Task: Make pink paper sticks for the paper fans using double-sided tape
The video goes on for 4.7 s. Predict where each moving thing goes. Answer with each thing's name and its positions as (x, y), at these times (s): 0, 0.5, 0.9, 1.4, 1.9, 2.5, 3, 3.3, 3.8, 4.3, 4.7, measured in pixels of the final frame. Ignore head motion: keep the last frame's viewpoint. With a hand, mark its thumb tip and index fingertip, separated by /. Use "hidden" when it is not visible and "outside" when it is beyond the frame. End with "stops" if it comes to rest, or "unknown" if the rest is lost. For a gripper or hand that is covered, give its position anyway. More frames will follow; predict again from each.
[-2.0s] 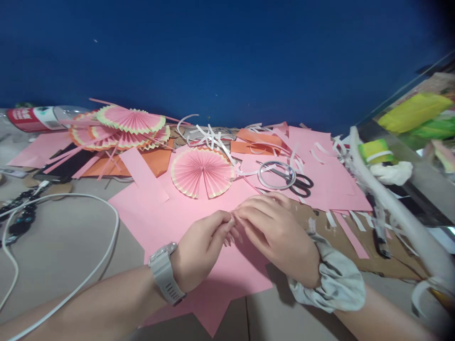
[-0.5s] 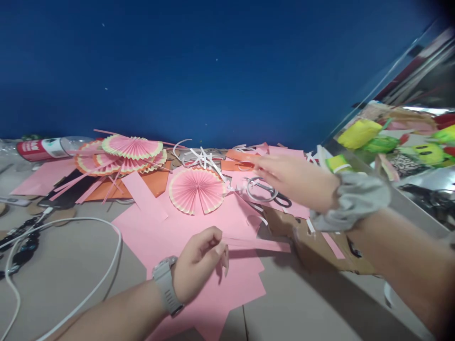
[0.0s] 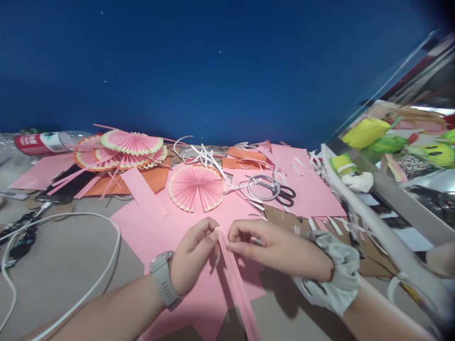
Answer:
narrow pink paper strip folded into a stick: (237, 284) (231, 281) (233, 283) (225, 273) (232, 266) (232, 260) (230, 247) (229, 239) (225, 233) (222, 233) (226, 249)
left hand: (219, 229)/(220, 239) (223, 233)/(223, 247) (223, 241)/(223, 251) (220, 226)/(219, 239) (221, 230)/(222, 246) (223, 234)/(222, 252) (223, 231)/(222, 244) (224, 233)/(224, 249) (223, 236)/(221, 247) (224, 237)/(220, 246) (229, 235)/(225, 251)
right hand: (231, 242)/(238, 254) (227, 232)/(243, 245) (230, 241)/(241, 253) (230, 240)/(236, 250) (235, 240)/(241, 247) (236, 241)/(241, 247) (231, 237)/(233, 243) (234, 235)/(236, 243) (232, 236)/(235, 246) (228, 244)/(232, 251) (227, 224)/(227, 227)

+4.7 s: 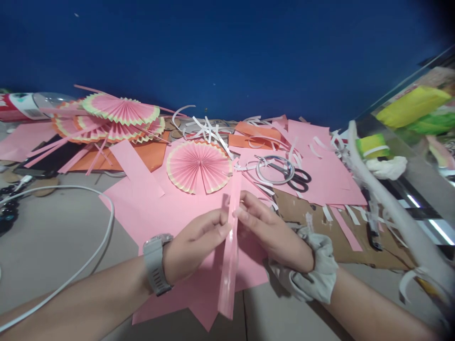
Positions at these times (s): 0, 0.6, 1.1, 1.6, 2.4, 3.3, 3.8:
narrow pink paper strip folded into a stick: (231, 237) (230, 213) (231, 212) (232, 216) (229, 225) (225, 227) (227, 229)
left hand: (235, 222)/(229, 239) (238, 222)/(239, 225) (235, 220)/(239, 246) (238, 221)/(242, 248) (239, 221)/(240, 241) (236, 217)/(243, 234) (237, 217)/(245, 235)
right hand: (233, 209)/(232, 211) (234, 206)/(224, 202) (231, 204)/(231, 215) (232, 205)/(238, 217) (232, 209)/(238, 218) (233, 200)/(239, 216) (235, 198)/(236, 212)

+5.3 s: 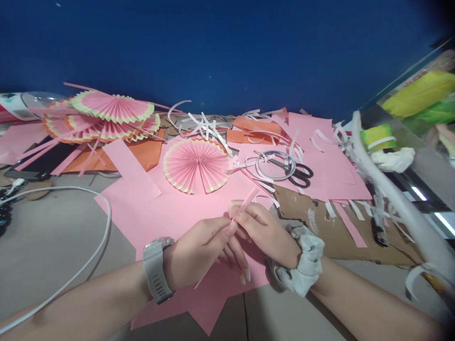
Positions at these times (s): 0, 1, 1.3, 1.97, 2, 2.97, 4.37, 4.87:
narrow pink paper strip folded into a stick: (228, 230) (235, 213) (235, 212) (264, 204) (265, 203) (274, 205) (209, 216) (231, 222)
left hand: (239, 221)/(250, 248) (236, 217)/(242, 240) (237, 217)/(242, 246) (237, 222)/(240, 232) (237, 221)/(239, 231) (231, 212)/(234, 227) (190, 231)/(185, 261) (199, 235)/(198, 261)
right hand: (228, 207)/(245, 232) (229, 209)/(243, 229) (229, 205)/(246, 228) (245, 205)/(247, 226) (246, 206)/(246, 227) (231, 208)/(240, 228) (297, 152)/(298, 177) (261, 187)/(261, 212)

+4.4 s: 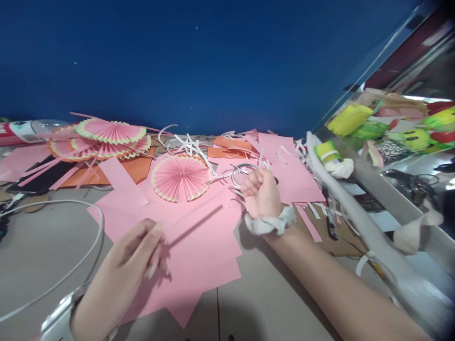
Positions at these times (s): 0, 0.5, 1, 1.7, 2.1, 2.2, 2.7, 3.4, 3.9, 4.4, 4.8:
narrow pink paper strip folded into a stick: (186, 218) (202, 220) (249, 198) (176, 212) (208, 225) (208, 227) (207, 228) (202, 216) (187, 228) stops
wide pink paper strip: (124, 183) (124, 183) (124, 183) (124, 183) (124, 183) (124, 183) (124, 183) (124, 183) (119, 182) (194, 192) (191, 196)
left hand: (167, 227)/(162, 252) (176, 232)/(175, 255) (159, 215)/(158, 233) (153, 225)/(151, 244) (199, 232)/(198, 255) (203, 230)/(201, 253) (184, 247)/(193, 257) (163, 241)/(164, 221) (132, 203)/(131, 207) (151, 182)/(155, 192) (167, 194)/(170, 191)
right hand: (251, 165)/(256, 184) (222, 192)/(225, 212) (216, 196)/(227, 216) (244, 170)/(246, 192) (195, 229)/(210, 242) (200, 221)/(213, 238) (195, 229)/(211, 241) (236, 180)/(239, 201) (229, 192)/(231, 212) (248, 183)/(212, 186) (219, 189)/(217, 190)

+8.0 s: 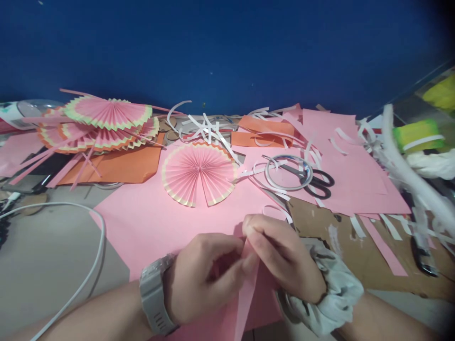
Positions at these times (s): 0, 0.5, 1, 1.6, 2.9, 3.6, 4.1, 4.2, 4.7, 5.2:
wide pink paper strip: (246, 292) (235, 305) (233, 307) (238, 294) (239, 293) (248, 298) (250, 288) (249, 288) (245, 287) (244, 291)
left hand: (252, 260)/(233, 279) (251, 248)/(240, 279) (251, 245)/(247, 280) (247, 254)/(246, 282) (243, 242)/(241, 258) (249, 258)/(236, 273) (248, 253)/(232, 272) (247, 253)/(233, 272) (242, 256)/(229, 276) (236, 245)/(231, 266)
right hand: (247, 227)/(259, 249) (245, 222)/(259, 241) (245, 220)/(257, 241) (247, 230)/(260, 251) (242, 231)/(261, 251) (238, 230)/(248, 241) (237, 231)/(249, 240) (239, 229)/(250, 240) (253, 209)/(251, 226) (245, 234)/(253, 253)

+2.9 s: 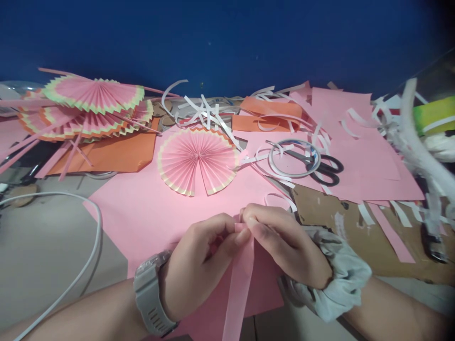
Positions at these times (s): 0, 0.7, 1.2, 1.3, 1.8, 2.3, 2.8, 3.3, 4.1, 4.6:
wide pink paper strip: (240, 284) (250, 288) (253, 278) (252, 278) (247, 278) (246, 282) (249, 275) (248, 277) (244, 281) (241, 281)
left hand: (245, 232)/(243, 247) (251, 247)/(238, 263) (250, 243)/(233, 262) (249, 243)/(234, 262) (244, 245)/(229, 266) (238, 235)/(232, 256) (239, 241)/(235, 255) (238, 237)/(230, 257) (239, 231)/(229, 254) (234, 219)/(226, 244)
right hand: (244, 220)/(264, 240) (240, 219)/(250, 230) (239, 220)/(251, 229) (241, 218)/(253, 229) (256, 197)/(254, 215) (247, 223)/(256, 243) (244, 221)/(258, 240) (247, 222)/(263, 242) (245, 218)/(261, 239) (231, 224)/(257, 240)

